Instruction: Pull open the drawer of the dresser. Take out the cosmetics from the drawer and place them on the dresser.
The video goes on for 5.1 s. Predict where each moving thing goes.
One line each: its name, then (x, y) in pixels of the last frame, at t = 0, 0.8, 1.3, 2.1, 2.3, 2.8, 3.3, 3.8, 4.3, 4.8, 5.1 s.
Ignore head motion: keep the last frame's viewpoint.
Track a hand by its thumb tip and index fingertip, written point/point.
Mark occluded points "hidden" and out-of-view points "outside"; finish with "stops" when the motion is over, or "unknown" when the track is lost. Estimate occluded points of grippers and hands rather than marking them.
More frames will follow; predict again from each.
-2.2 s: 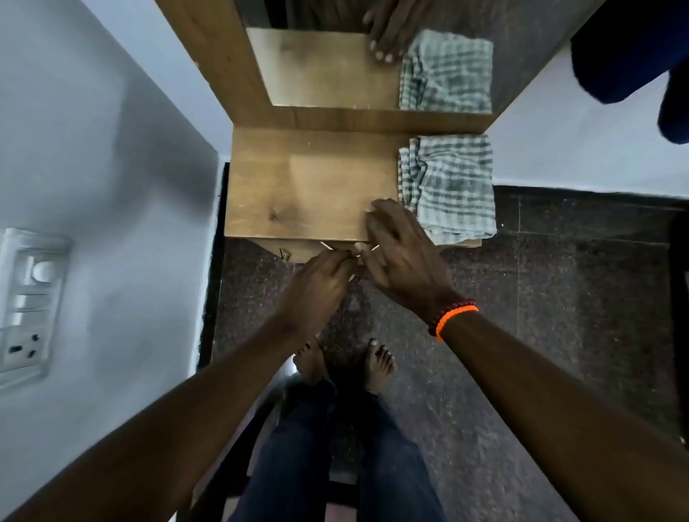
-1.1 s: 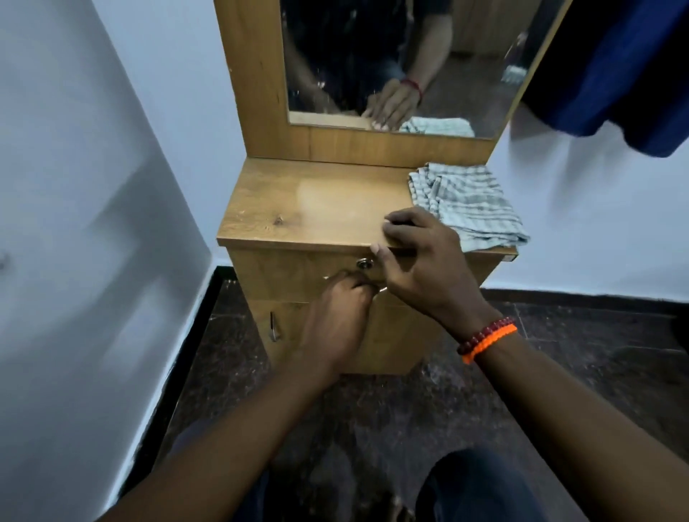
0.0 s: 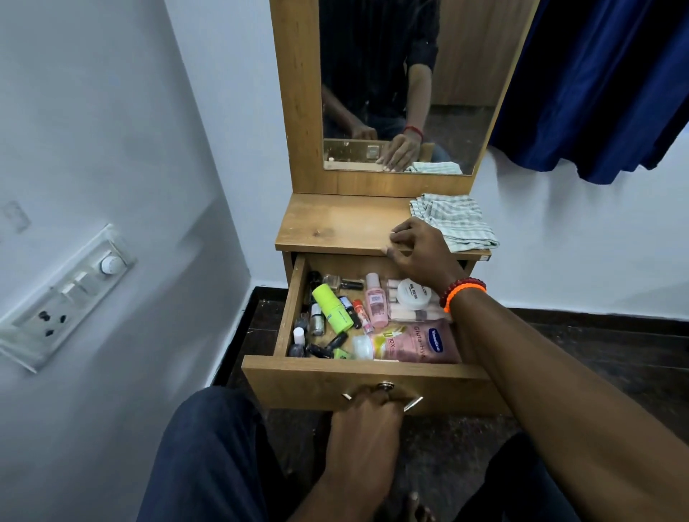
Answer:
dark nail polish with white cap: (298, 343) (297, 349) (296, 352) (300, 211) (302, 178) (300, 185) (299, 182) (297, 182) (297, 182) (297, 182) hidden
green nail polish with black cap: (336, 353) (336, 353) (334, 293) (332, 204) (326, 179) (311, 180) (309, 182) (306, 175) stops
lime green bottle: (332, 308) (332, 308) (332, 308) (332, 308) (332, 308) (332, 308) (332, 308) (332, 308) (331, 330) (320, 272) (296, 186)
small dark bottle with blue-white label: (350, 312) (350, 312) (350, 312) (350, 312) (350, 312) (350, 312) (350, 312) (350, 312) (346, 320) (339, 268) (325, 200)
left hand: (393, 463)/(409, 435) (326, 333)/(313, 341) (306, 350)/(294, 342) (302, 193)/(299, 194) (303, 162)/(298, 159) (297, 168)/(290, 159) (304, 171)/(289, 163) (317, 293)/(310, 284) (333, 297)/(324, 293) (336, 258)/(311, 249) (314, 178)/(288, 165)
right hand: (387, 248)/(393, 240) (341, 313)/(337, 311) (309, 365)/(314, 361) (339, 193)/(350, 195) (330, 165)/(338, 170) (311, 165)/(316, 168) (313, 169)/(320, 173) (345, 287)/(342, 292) (349, 329)/(350, 311) (339, 288)/(341, 270) (327, 209)/(338, 207)

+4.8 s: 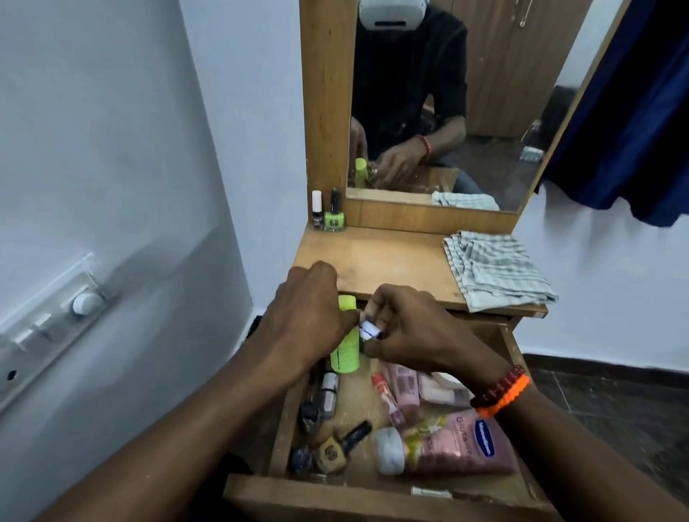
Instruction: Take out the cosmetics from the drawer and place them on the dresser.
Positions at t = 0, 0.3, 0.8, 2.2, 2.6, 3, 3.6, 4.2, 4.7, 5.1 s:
lime green bottle: (346, 336) (321, 223) (315, 211) stops
small dark bottle with blue-white label: (369, 329) (357, 242) (334, 216) stops
yellow nail polish with black cap: (336, 451) (336, 451) (336, 451) (335, 449) (361, 418) (358, 270) (336, 232) stops
glitter nail polish with grey cap: (310, 410) (310, 410) (310, 410) hidden (323, 393) (320, 262) (310, 238) (308, 239) (309, 231) (309, 231)
silver nail polish: (328, 395) (328, 395) (328, 395) (328, 395) (328, 395) (328, 395) (328, 395) (328, 395) (328, 395) (370, 414)
left hand: (362, 310)/(332, 297) (340, 210)/(308, 192) (326, 200)/(306, 185) (313, 409)/(322, 383) (320, 381)/(332, 359) (328, 261)/(322, 235) (310, 207)/(315, 196) (306, 216)/(313, 195) (342, 334)/(343, 323) (347, 326)/(345, 330)
right hand: (364, 347)/(367, 323) (353, 247)/(366, 245) (327, 221)/(347, 194) (363, 435)/(351, 419) (361, 402)/(356, 389) (359, 252)/(364, 241) (337, 208)/(340, 201) (350, 227)/(361, 216) (369, 385)/(366, 365) (361, 395)/(368, 373)

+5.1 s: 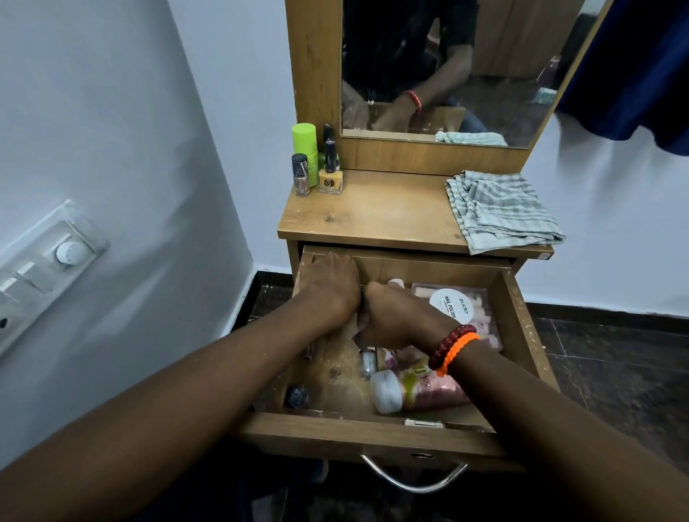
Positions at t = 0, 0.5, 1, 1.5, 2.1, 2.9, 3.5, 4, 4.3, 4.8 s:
black cosmetic tube: hidden hidden (350, 274) (340, 258) (293, 171) (296, 178) stops
silver nail polish: (367, 357) (369, 361) (373, 342) (376, 292) (319, 168) (319, 180) stops
beige nail polish with black cap: (353, 289) (353, 289) (353, 289) (353, 289) (353, 289) (353, 289) (353, 289) (363, 290) (355, 288) (372, 294)
left hand: (344, 275)/(342, 279) (339, 277)/(337, 275) (335, 275)/(341, 281) (339, 271)/(335, 267) (299, 188)/(286, 179) (303, 202)/(288, 184) (304, 228)/(296, 215) (345, 296)/(345, 300) (344, 325)/(339, 321) (349, 337)/(348, 324)
right hand: (359, 341)/(366, 319) (360, 337)/(367, 323) (366, 328)/(381, 313) (366, 289)/(376, 279) (321, 168)/(327, 165) (319, 186)/(329, 173) (344, 203)/(346, 202) (378, 287)/(375, 281) (373, 292)/(375, 285) (373, 283)/(374, 281)

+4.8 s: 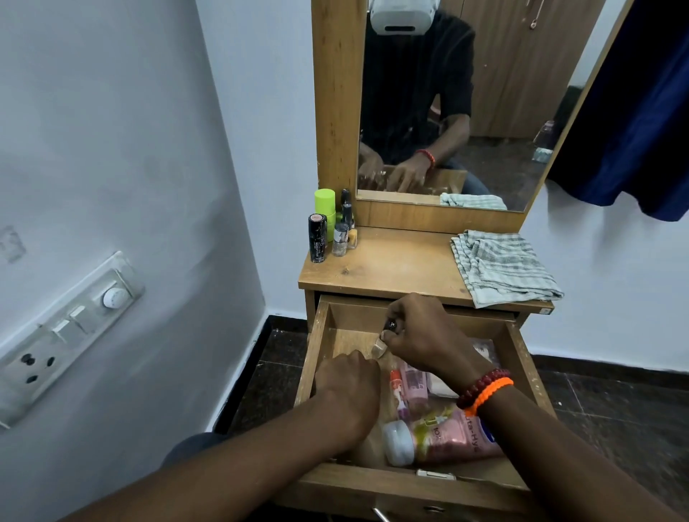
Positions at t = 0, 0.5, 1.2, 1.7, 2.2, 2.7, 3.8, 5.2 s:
beige nail polish with black cap: (383, 342) (362, 264) (339, 252) (338, 249) (342, 236) stops
small nail polish with dark grey cap: (312, 443) (312, 443) (312, 443) (312, 443) (312, 443) (312, 443) (334, 334) (330, 264)
pink lip balm with red cap: (399, 394) (399, 394) (399, 394) (399, 394) (399, 394) (399, 396) (380, 304) (342, 260)
left hand: (361, 384)/(361, 371) (328, 251)/(321, 234) (304, 243)/(313, 232) (304, 247)/(313, 231) (311, 261)/(307, 234) (347, 386)/(326, 384) (331, 322)/(340, 317) (339, 246)/(344, 228)
right hand: (385, 332)/(385, 330) (355, 240)/(374, 242) (331, 228)/(346, 231) (330, 239)/(351, 241) (358, 271)/(376, 280) (391, 390)/(403, 364) (390, 293)/(387, 280) (351, 243)/(356, 237)

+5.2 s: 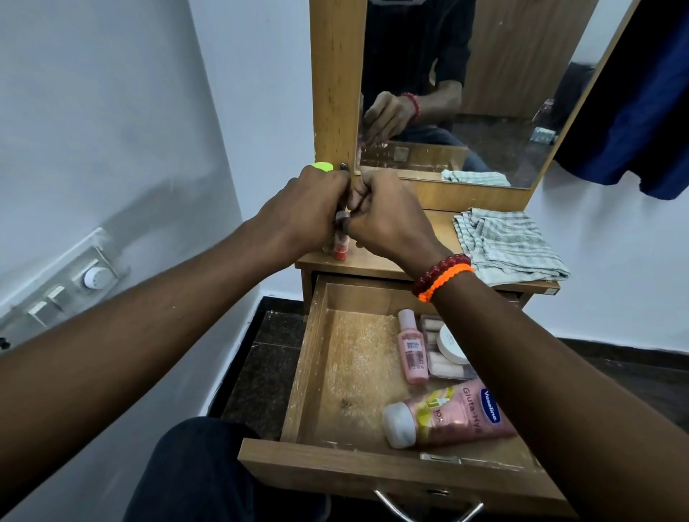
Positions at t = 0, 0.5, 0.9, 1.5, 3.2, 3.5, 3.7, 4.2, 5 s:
small pink bottle with pale cap: (412, 348) (412, 348) (412, 348) (412, 348) (374, 169) (374, 179) stops
pink Vaseline lotion tube: (452, 414) (452, 414) (452, 414) (452, 414) (452, 414) (452, 414) (452, 414) (454, 413) (441, 140)
left hand: (337, 224)/(343, 204) (322, 222)/(337, 197) (420, 328)/(406, 332) (425, 355)/(413, 354) unknown
right hand: (351, 220)/(357, 213) (340, 231)/(354, 207) (408, 297)/(423, 309) (400, 317)/(426, 312) (369, 174)/(386, 177) (402, 172)/(416, 184) (473, 235)/(477, 238) (496, 376)/(501, 352) (456, 72)/(455, 54)

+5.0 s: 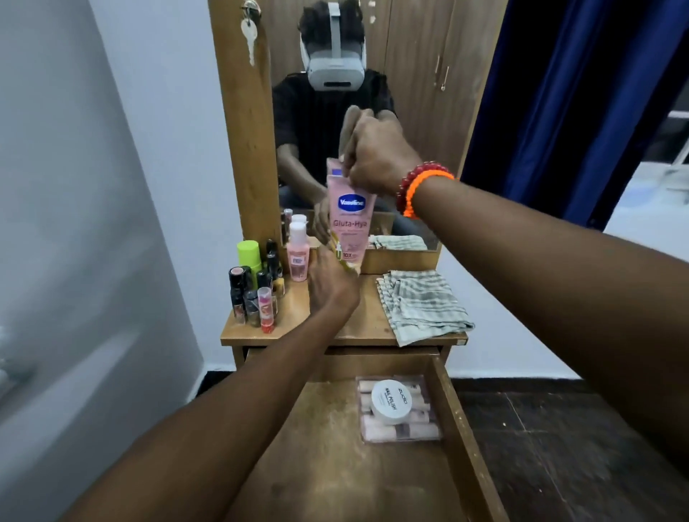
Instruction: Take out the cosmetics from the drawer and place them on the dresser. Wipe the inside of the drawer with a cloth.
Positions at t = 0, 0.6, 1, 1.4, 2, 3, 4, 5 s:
pink Vaseline lotion tube: (349, 219) (340, 232) stops
clear cosmetics box with round white jar on top: (395, 408) (395, 408) (395, 408) (388, 408) (375, 412) (349, 305) (339, 303) (339, 303)
folded checked cloth: (422, 305) (422, 305) (422, 305) (422, 305) (422, 305) (422, 305) (422, 305) (478, 402)
left hand: (354, 269)/(335, 251) (346, 277)/(326, 257) (350, 294)/(333, 262) (360, 402)/(355, 395) (360, 417)/(338, 411) (320, 313)/(308, 304) (439, 331)/(432, 315) (485, 455)/(485, 460)
right hand: (350, 169)/(347, 155) (340, 180)/(345, 166) (365, 190)/(366, 192) (408, 409)/(408, 402) (381, 397)/(400, 392) (339, 288)/(377, 276) (426, 259)/(434, 255) (470, 368)/(469, 376)

